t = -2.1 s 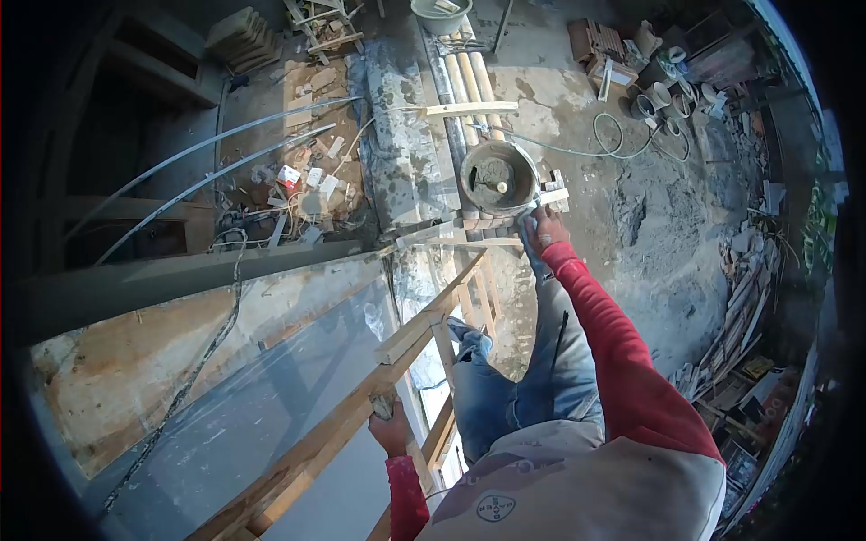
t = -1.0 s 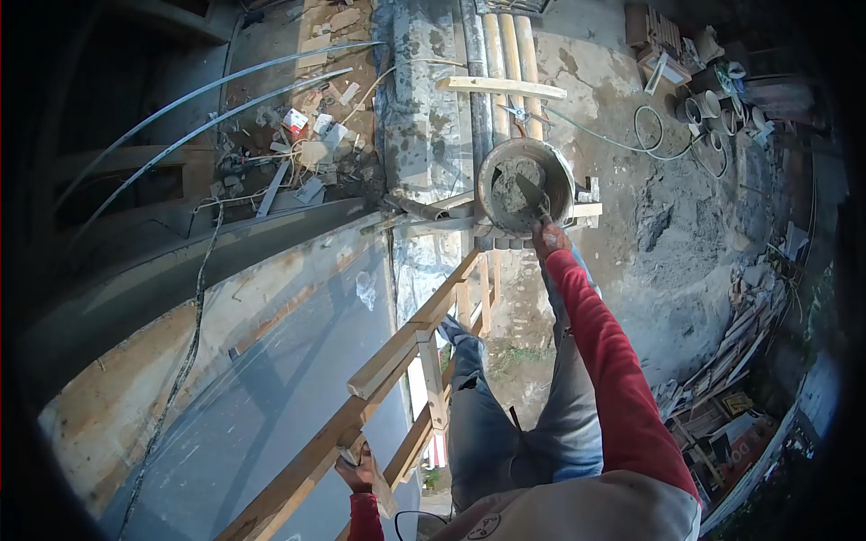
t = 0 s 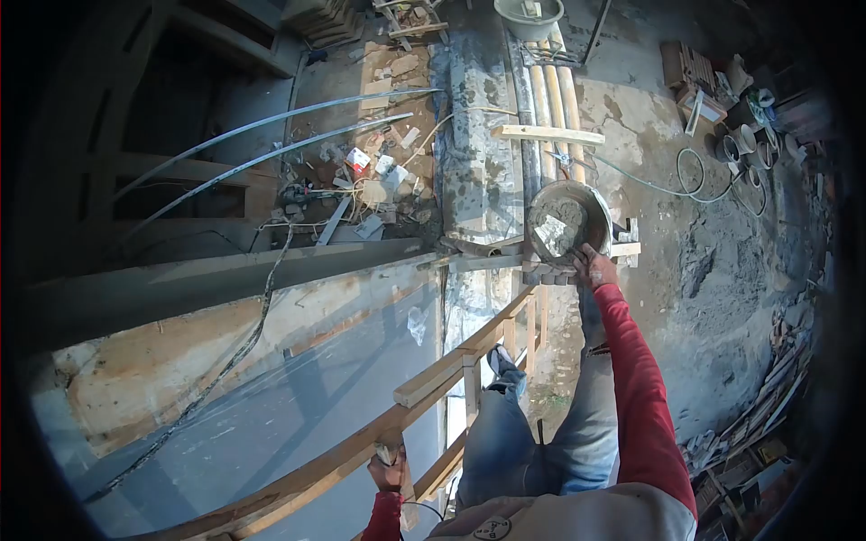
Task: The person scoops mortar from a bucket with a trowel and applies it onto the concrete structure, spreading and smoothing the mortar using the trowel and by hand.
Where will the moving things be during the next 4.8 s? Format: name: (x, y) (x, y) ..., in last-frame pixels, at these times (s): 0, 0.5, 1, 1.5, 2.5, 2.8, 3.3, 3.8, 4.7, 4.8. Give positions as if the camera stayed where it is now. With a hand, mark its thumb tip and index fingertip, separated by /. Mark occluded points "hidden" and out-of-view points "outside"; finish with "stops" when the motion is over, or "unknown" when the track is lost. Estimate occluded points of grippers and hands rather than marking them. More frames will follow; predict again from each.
metal trowel with wooden handle: (560, 242) (398, 133) hidden (178, 174) (578, 219) (582, 236) (586, 230) (288, 172) (247, 182) (164, 169)
right hand: (575, 260)/(582, 242) (262, 413)/(261, 393) unknown

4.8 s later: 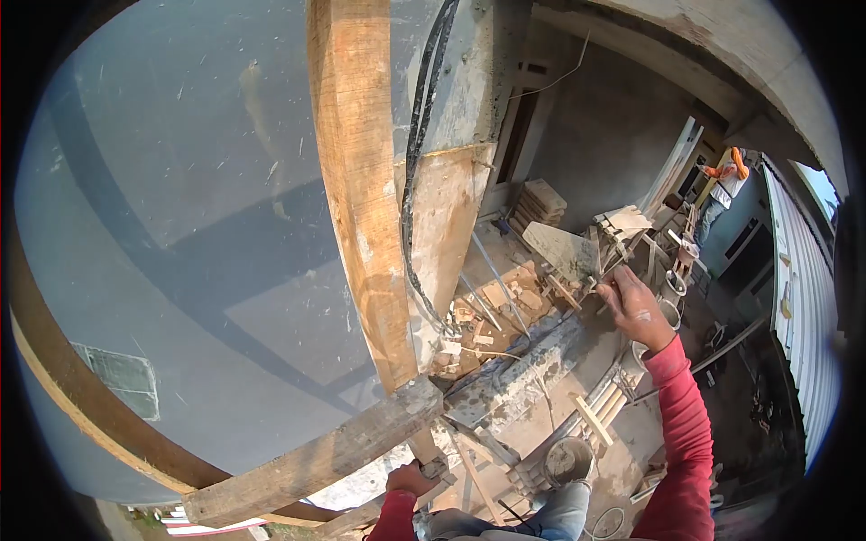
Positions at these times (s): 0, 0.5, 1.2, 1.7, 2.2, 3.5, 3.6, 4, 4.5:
metal trowel with wooden handle: (579, 260) (581, 45) (582, 32) (599, 36) (620, 42) (588, 40) (588, 37) (604, 46) (692, 145)
right hand: (602, 286)/(614, 280) (589, 72)/(598, 60) (577, 56)/(589, 49) (589, 57)/(603, 49) (608, 62)/(619, 57) (574, 52)/(588, 45) (575, 51)/(587, 43) (590, 57)/(603, 53) (671, 173)/(673, 173)

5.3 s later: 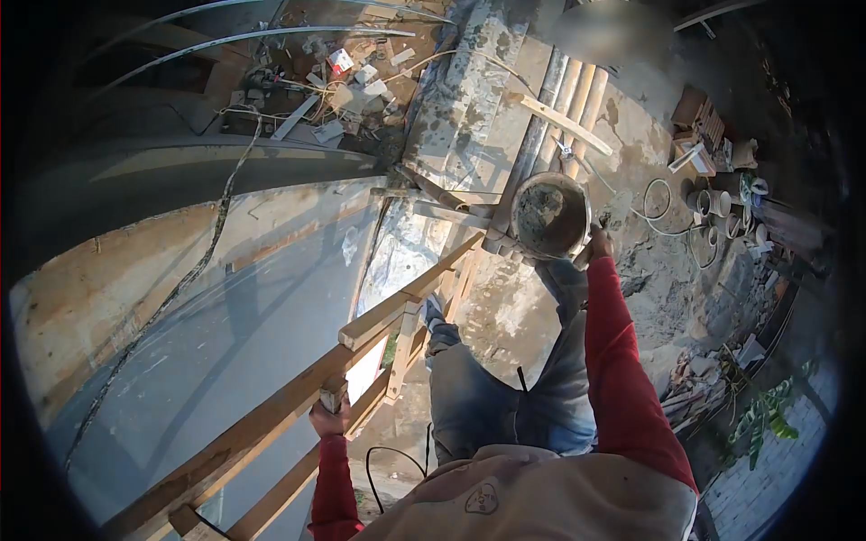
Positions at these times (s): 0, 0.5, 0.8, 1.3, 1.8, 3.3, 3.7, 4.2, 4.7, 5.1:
metal trowel with wooden handle: (599, 229) (603, 226) (582, 216) (534, 527) outside (383, 491) (490, 446) (451, 417) (427, 474) hidden
round mortar bucket: (549, 215) (549, 214) (533, 228) (397, 488) (365, 519) (420, 462) (437, 426) (432, 415) (398, 380) (390, 382)
left hand: (344, 392)/(324, 384) (346, 393)/(321, 384) (350, 388)/(325, 379) (350, 387)/(329, 368) (350, 388)/(330, 371) (335, 444)/(373, 403) (376, 421)/(390, 401) (371, 414)/(393, 379) (296, 379)/(319, 334) (308, 380)/(325, 346)
right hand: (593, 220)/(593, 226) (585, 229)/(580, 232) (559, 214)/(559, 210) (508, 525)/(502, 512) outside (364, 500)/(369, 482) (520, 468)/(535, 459) (464, 430)/(477, 419) (469, 497)/(496, 495) unknown

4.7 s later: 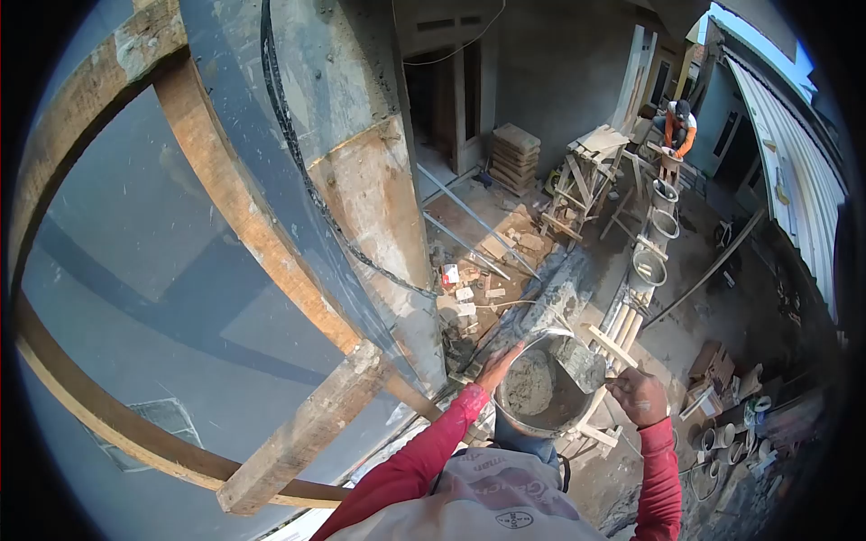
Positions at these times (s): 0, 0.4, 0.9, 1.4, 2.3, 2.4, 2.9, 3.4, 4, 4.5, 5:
metal trowel with wooden handle: (590, 371) (516, 243) (524, 232) (540, 179) (547, 404) (554, 401) (516, 220) (589, 356) (558, 404) (579, 371) (634, 220)
round mortar bucket: (545, 383) (539, 384) (535, 388) (540, 392) (540, 386) (535, 383) (539, 387) (537, 392) (551, 393) (527, 360) (497, 321)
left hand: (519, 341)/(524, 340) (510, 356)/(514, 354) (515, 363)/(508, 359) (516, 367)/(518, 367) (514, 351)/(516, 365) (507, 347)/(510, 364) (507, 358)/(511, 373) (517, 359)/(516, 372) (544, 364)/(531, 362) (486, 332)/(494, 342) (436, 303)/(450, 307)
right hand: (608, 385)/(621, 378) (557, 244)/(572, 229) (559, 238)/(580, 226) (570, 221)/(586, 210) (562, 416)/(578, 415) (569, 408)/(583, 404) (538, 210)/(557, 210) (612, 368)/(621, 358) (561, 417)/(574, 406) (604, 386)/(617, 376) (663, 252)/(681, 253)

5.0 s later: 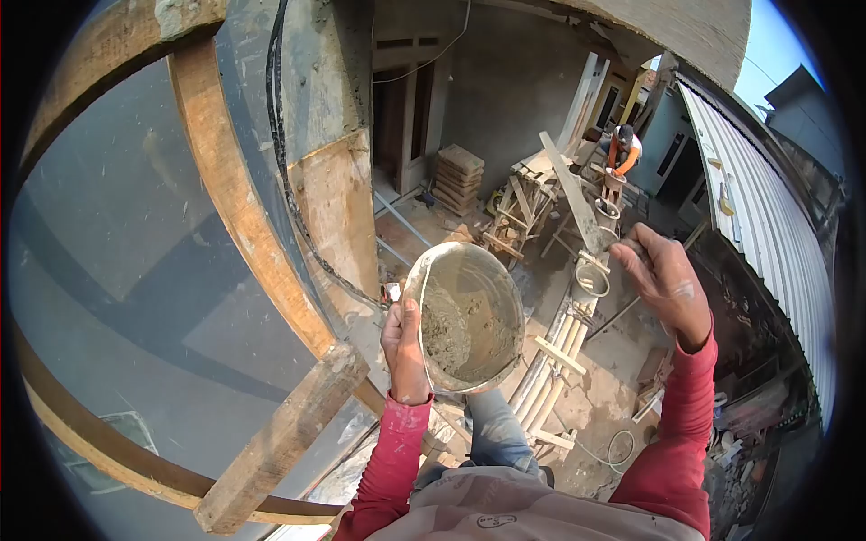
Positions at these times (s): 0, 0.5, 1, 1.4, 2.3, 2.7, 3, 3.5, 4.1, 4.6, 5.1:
metal trowel with wooden handle: (587, 223) (493, 361) (502, 363) (511, 261) (489, 359) (488, 330) (483, 312) (478, 306) (502, 315) (480, 341) (485, 309)
round mortar bucket: (463, 319) (477, 328) (469, 332) (460, 320) (455, 328) (436, 311) (426, 303) (419, 299) (423, 311) (443, 314) (431, 305)
left hand: (405, 304)/(418, 308) (445, 308)/(448, 301) (427, 311)/(437, 312) (402, 299)/(409, 317) (433, 304)/(437, 291) (385, 300)/(399, 300) (379, 292)/(387, 284) (375, 289)/(388, 291) (390, 296)/(397, 287) (431, 295)/(433, 285) (405, 290)/(407, 278)
right hand: (613, 248)/(629, 249) (516, 370)/(522, 361) (524, 376)/(536, 369) (544, 256)/(556, 241) (511, 369)/(516, 358) (518, 337)/(531, 330) (513, 323)/(520, 316) (511, 308)/(522, 296) (532, 322)/(545, 313) (502, 352)/(508, 340) (511, 319)/(527, 313)

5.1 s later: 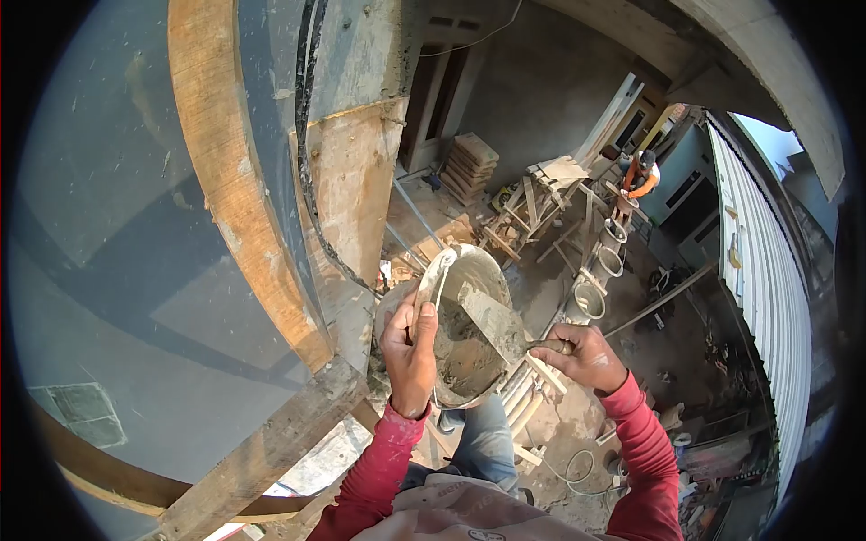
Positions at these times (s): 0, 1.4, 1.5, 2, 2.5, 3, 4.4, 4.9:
metal trowel with wooden handle: (509, 337) (495, 351) (506, 333) (564, 333) (501, 380) (525, 381) (548, 374) (505, 391)
round mortar bucket: (453, 326) (459, 326) (457, 325) (456, 340) (488, 352) (491, 359) (479, 355) (485, 355)
left hand: (427, 305)/(428, 288) (410, 309)/(415, 298) (411, 308)/(415, 296) (420, 321)/(426, 311) (475, 329)/(474, 345) (452, 327)/(460, 315) (446, 326)/(453, 337) (468, 325)/(473, 328)
right hand: (536, 354)/(552, 348) (526, 362)/(534, 350) (540, 342)/(546, 327) (589, 354)/(600, 353) (518, 394)/(522, 382) (552, 399)/(560, 393) (578, 393)/(586, 382) (525, 415)/(524, 396)

